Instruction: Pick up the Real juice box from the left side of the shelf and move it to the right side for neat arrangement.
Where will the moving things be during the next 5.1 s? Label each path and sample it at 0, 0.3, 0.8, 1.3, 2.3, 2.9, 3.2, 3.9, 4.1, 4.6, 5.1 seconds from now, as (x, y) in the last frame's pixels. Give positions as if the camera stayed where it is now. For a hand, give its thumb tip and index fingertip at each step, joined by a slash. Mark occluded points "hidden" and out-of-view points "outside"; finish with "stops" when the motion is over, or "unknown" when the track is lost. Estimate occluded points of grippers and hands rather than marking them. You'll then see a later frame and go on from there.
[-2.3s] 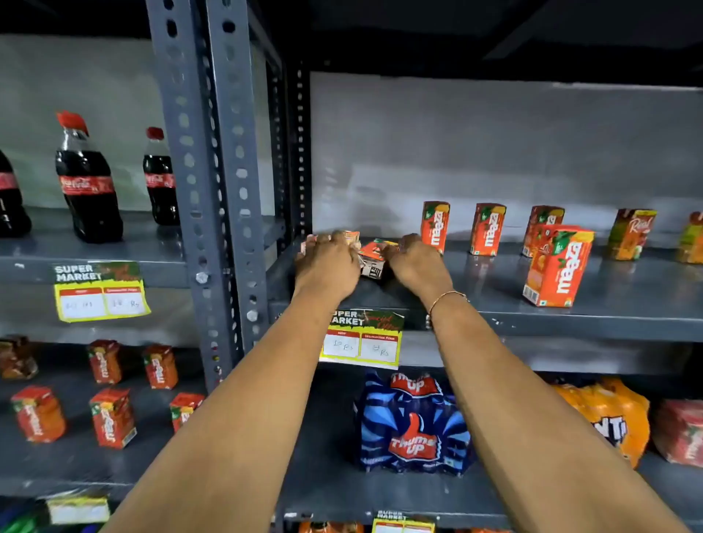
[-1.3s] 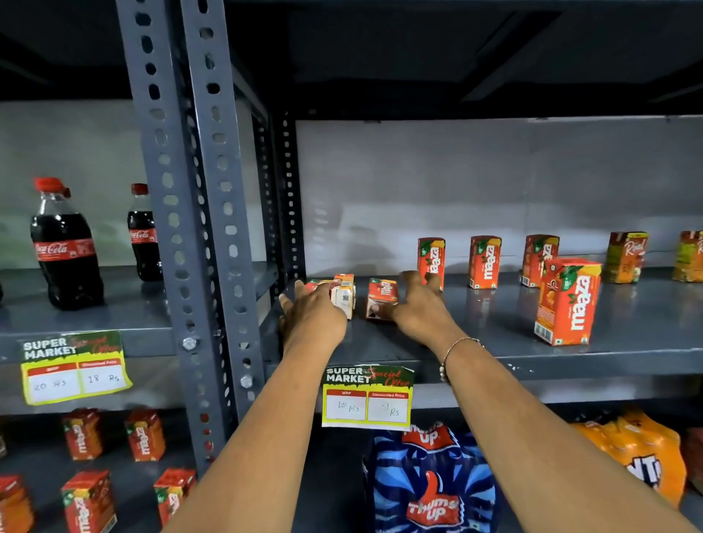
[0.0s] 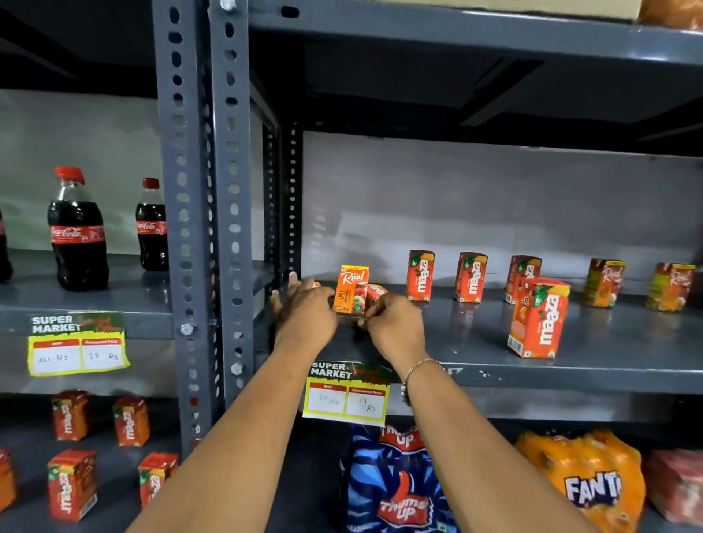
orange Real juice box: (351, 289) (350, 307) (365, 293) (356, 297) (388, 289) (397, 272) (470, 204) outside outside outside outside
left hand: (324, 309)/(333, 285) (327, 289)/(331, 306) (346, 302)/(346, 289) (354, 334)/(346, 301) (367, 332)/(348, 305) (379, 314)/(362, 283) (424, 266)/(408, 236) (684, 310)/(653, 286) (690, 321)/(660, 315) (651, 324)/(623, 331) (665, 328)/(630, 336)
right hand: (367, 316)/(366, 319) (360, 297)/(372, 321) (357, 324)/(377, 306) (368, 321)/(374, 300) (359, 302)/(380, 309) (367, 283)/(393, 287) (430, 223)/(456, 228) outside outside outside outside

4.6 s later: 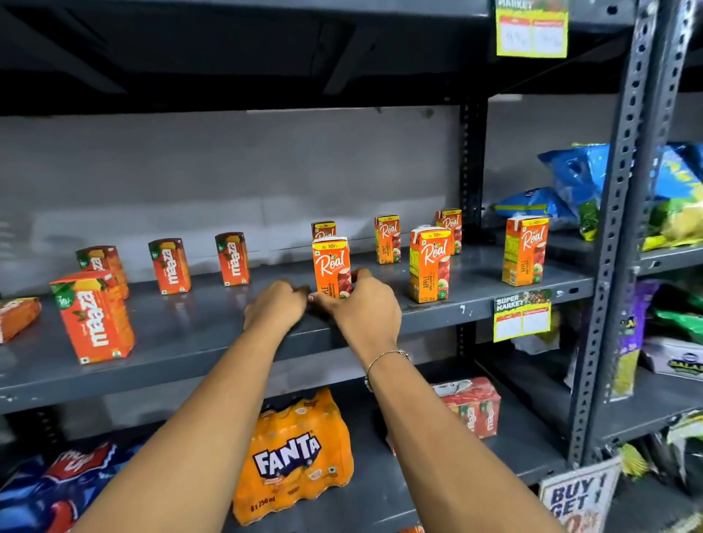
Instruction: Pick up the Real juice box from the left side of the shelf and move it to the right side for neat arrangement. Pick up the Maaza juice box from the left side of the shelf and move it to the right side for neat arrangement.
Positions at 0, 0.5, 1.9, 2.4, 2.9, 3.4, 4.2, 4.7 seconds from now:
red Maaza juice box: (16, 318) (16, 318) (16, 318) (16, 318) (16, 318) (16, 318) (3, 308) outside
left hand: (303, 287)/(294, 297) (310, 289)/(297, 301) (312, 290)/(300, 303) (289, 269)/(281, 258) outside outside outside outside
right hand: (310, 291)/(346, 286) (316, 293)/(348, 287) (316, 295)/(350, 287) (285, 237)/(341, 186) outside/(51, 152) outside/(20, 317) outside/(6, 314) outside

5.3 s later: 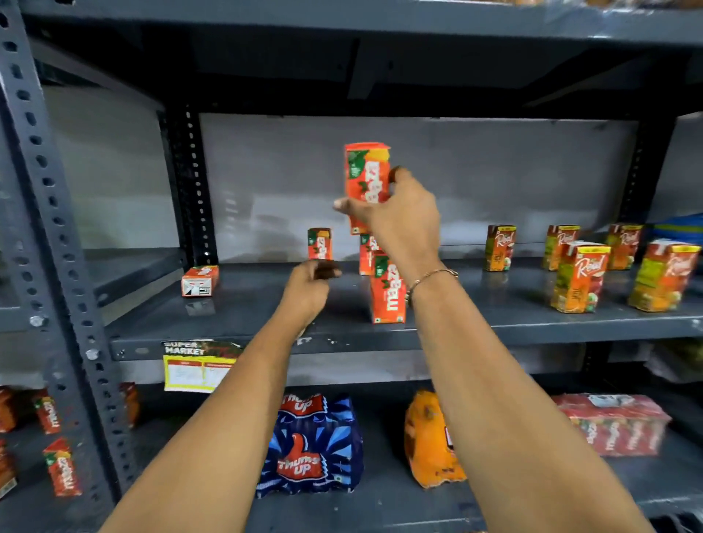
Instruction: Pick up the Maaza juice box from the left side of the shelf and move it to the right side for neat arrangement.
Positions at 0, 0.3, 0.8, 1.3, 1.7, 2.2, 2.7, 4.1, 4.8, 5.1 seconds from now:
red Maaza juice box: (367, 187) (458, 230) (457, 279) (459, 283) (459, 283) (457, 282) (456, 283) (461, 282) (470, 283) (470, 283)
left hand: (321, 289)/(337, 272) (361, 287)/(373, 269) (397, 316)/(386, 285) (415, 328)/(392, 289) (415, 320)/(390, 284) (383, 254)/(378, 267) (353, 273)/(364, 273) (352, 278)/(364, 273) (354, 278)/(365, 273) (347, 271)/(357, 257)
right hand: (333, 199)/(372, 191) (430, 237)/(464, 237) (438, 288)/(468, 278) (443, 291)/(467, 277) (442, 299)/(468, 284) (442, 299)/(467, 282) (441, 302)/(467, 283) (445, 301)/(475, 280) (470, 341)/(547, 264) (405, 302)/(477, 225)

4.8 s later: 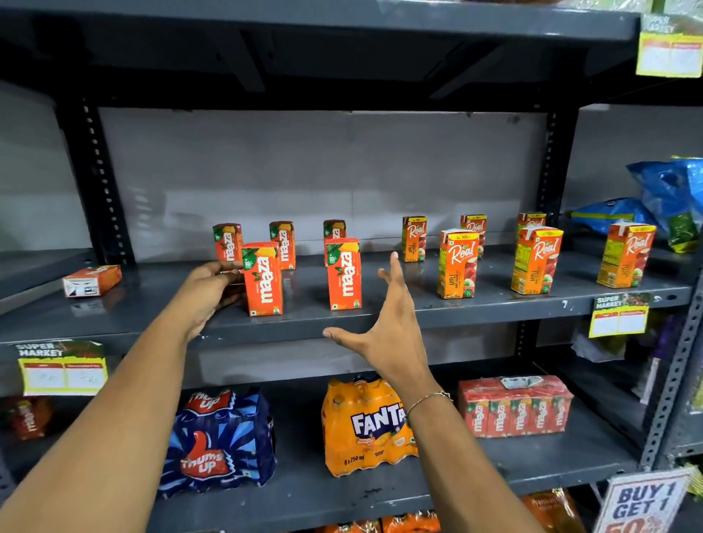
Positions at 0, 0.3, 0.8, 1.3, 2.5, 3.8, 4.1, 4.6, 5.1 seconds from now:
red Maaza juice box: (92, 280) (92, 280) (92, 280) (77, 265) (162, 279) (189, 282) stops
left hand: (237, 272)/(246, 266) (224, 265)/(234, 250) (33, 284)/(41, 274) (53, 279)/(63, 278) (140, 312)/(158, 289) (171, 322)/(186, 307) (172, 321)/(186, 309) (173, 323)/(186, 312) (174, 323)/(186, 299)
right hand: (324, 328)/(398, 250) (235, 291)/(304, 213) (92, 272)/(116, 271) (95, 280)/(104, 278) (159, 315)/(172, 292) (191, 320)/(206, 295) (190, 319)/(205, 296) (186, 322)/(205, 294) (193, 316)/(212, 289)

